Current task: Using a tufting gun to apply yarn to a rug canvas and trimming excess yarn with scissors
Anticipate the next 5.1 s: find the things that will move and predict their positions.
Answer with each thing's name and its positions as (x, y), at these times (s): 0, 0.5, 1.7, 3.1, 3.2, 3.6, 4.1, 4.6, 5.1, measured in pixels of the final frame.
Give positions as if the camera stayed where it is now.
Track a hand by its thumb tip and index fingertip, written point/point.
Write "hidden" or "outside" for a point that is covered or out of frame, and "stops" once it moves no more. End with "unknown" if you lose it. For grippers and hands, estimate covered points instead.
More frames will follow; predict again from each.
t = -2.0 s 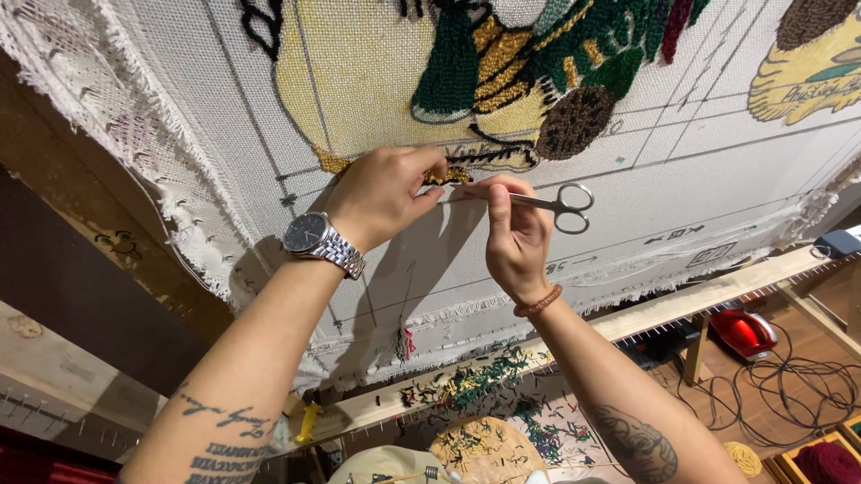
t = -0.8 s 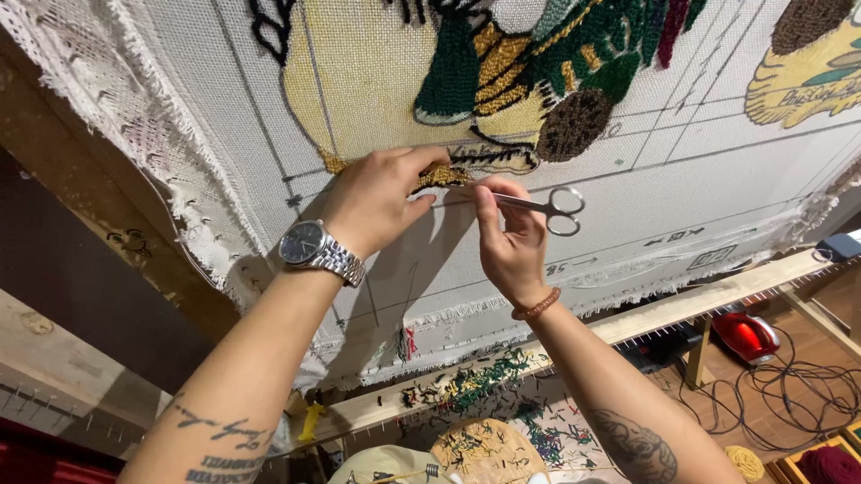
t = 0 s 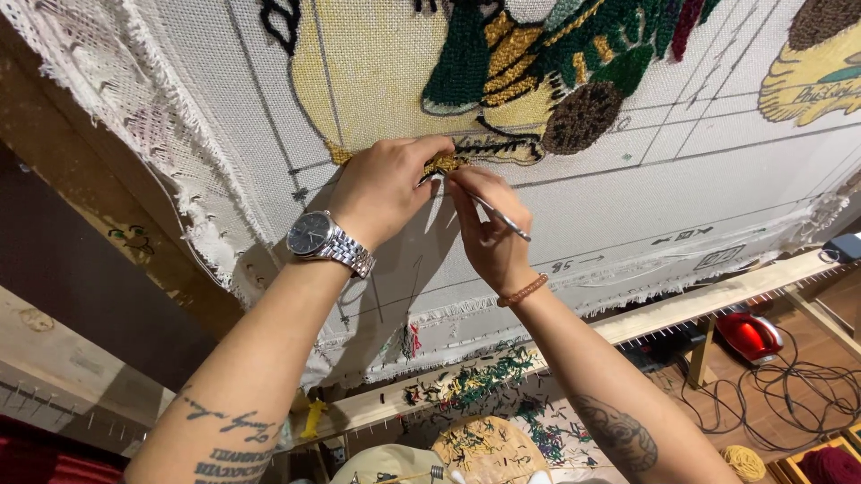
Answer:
small silver scissors: (495, 211) (508, 205) (489, 202) (507, 205) (501, 202) (507, 204) (508, 199) (493, 194) (498, 196)

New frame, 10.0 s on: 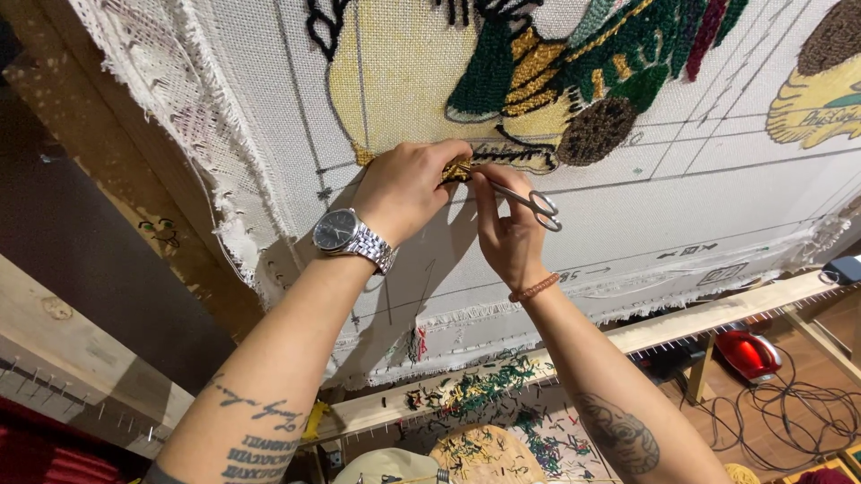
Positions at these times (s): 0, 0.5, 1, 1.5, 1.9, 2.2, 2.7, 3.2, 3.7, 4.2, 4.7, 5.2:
small silver scissors: (519, 200) (524, 201) (528, 200) (537, 200) (522, 198) (555, 204) (585, 236) (625, 255) (642, 268) (650, 272) (645, 272) (649, 278)
left hand: (438, 187)/(465, 147) (440, 186)/(465, 147) (441, 187)/(467, 146) (438, 188)/(468, 150) (441, 184)/(469, 146) (450, 195)/(469, 157) (467, 196)/(458, 186) (461, 183)/(461, 182) (457, 201)/(454, 197) (463, 187)/(459, 185) (454, 213)/(436, 206) (451, 190)/(449, 187)
right hand: (479, 177)/(474, 170) (484, 178)/(477, 172) (486, 175)/(479, 170) (493, 179)/(485, 171) (483, 174)/(476, 167) (507, 183)/(498, 176) (530, 215)/(522, 215) (571, 233)/(559, 230) (592, 246)/(578, 248) (604, 252)/(587, 252) (596, 256)/(583, 257) (599, 263)/(585, 263)

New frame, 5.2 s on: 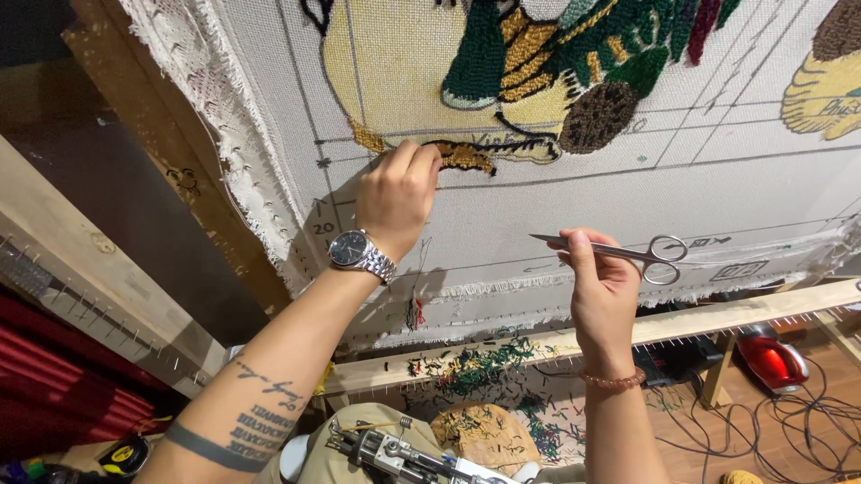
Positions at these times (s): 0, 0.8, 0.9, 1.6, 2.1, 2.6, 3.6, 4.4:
small silver scissors: (620, 253) (623, 255) (625, 254) (618, 255) (612, 256) (567, 236) (463, 180) (462, 182)
left hand: (439, 160)/(438, 157) (437, 164)/(435, 161) (426, 170)/(427, 167) (432, 164)/(431, 161) (435, 201)/(420, 197) (426, 171)/(427, 138) (415, 165)/(420, 131) (405, 166)/(419, 129)
right hand: (573, 235)/(562, 235) (574, 238)/(562, 238) (575, 238)/(563, 238) (570, 239)/(558, 240) (565, 240)/(553, 241) (516, 226)/(508, 215) (429, 159)/(424, 149) (428, 158)/(422, 149)

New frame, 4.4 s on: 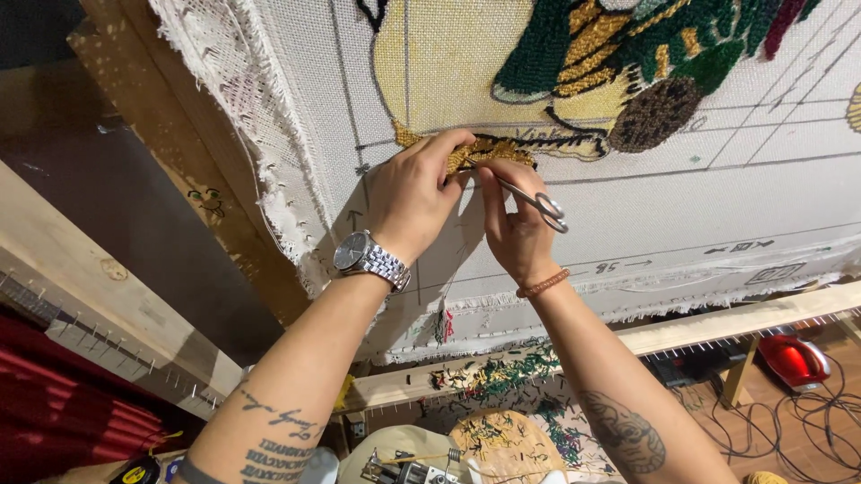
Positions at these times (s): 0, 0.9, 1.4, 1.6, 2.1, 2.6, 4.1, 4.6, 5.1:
small silver scissors: (525, 198) (536, 198) (544, 198) (539, 198) (559, 197) (578, 191) (590, 175) (568, 175) (568, 176)
left hand: (453, 178)/(470, 138) (452, 178)/(470, 138) (454, 178)/(470, 139) (456, 174)/(470, 138) (463, 177)/(471, 145) (476, 160)/(474, 158) (487, 163)/(495, 125) (474, 168)/(488, 124) (474, 157)/(492, 124)
right hand: (485, 171)/(478, 162) (495, 171)/(486, 164) (500, 168)/(493, 158) (495, 169)/(487, 160) (512, 168)/(501, 158) (531, 164)/(520, 155) (545, 153)/(525, 152) (517, 148)/(504, 137) (514, 149)/(504, 142)

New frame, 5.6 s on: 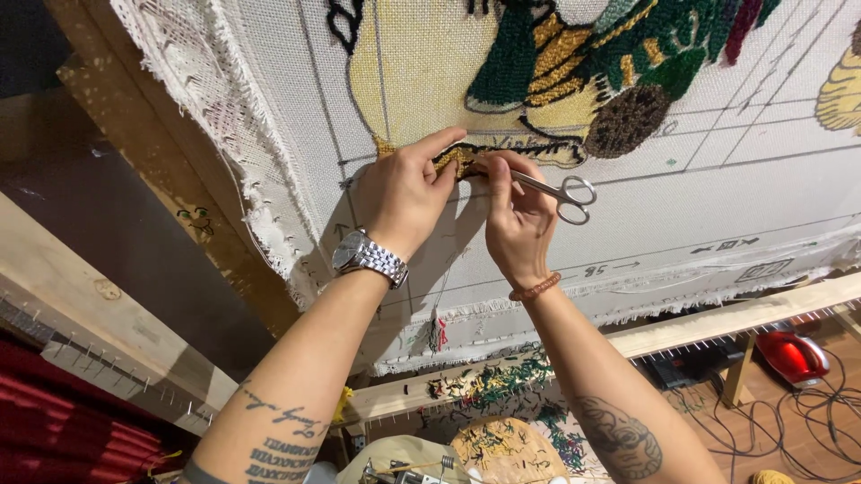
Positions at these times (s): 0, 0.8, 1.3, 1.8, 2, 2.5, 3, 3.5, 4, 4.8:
small silver scissors: (543, 188) (538, 181) (542, 183) (542, 184) (538, 181) (541, 180) (530, 178) (564, 172) (571, 164) (576, 162)
left hand: (457, 172)/(469, 140) (453, 172)/(466, 140) (451, 171)/(469, 136) (452, 175)/(468, 142) (456, 171)/(469, 137) (450, 172)/(465, 139) (458, 172)/(473, 136) (462, 172)/(452, 168) (461, 164)/(456, 167) (459, 195)/(458, 171)
right hand: (494, 162)/(482, 152) (490, 157)/(479, 148) (494, 156)/(481, 148) (494, 159)/(481, 149) (490, 158)/(478, 148) (491, 157)/(480, 146) (486, 154)/(474, 147) (526, 158)/(504, 161) (540, 147)/(519, 157) (545, 149)/(525, 158)

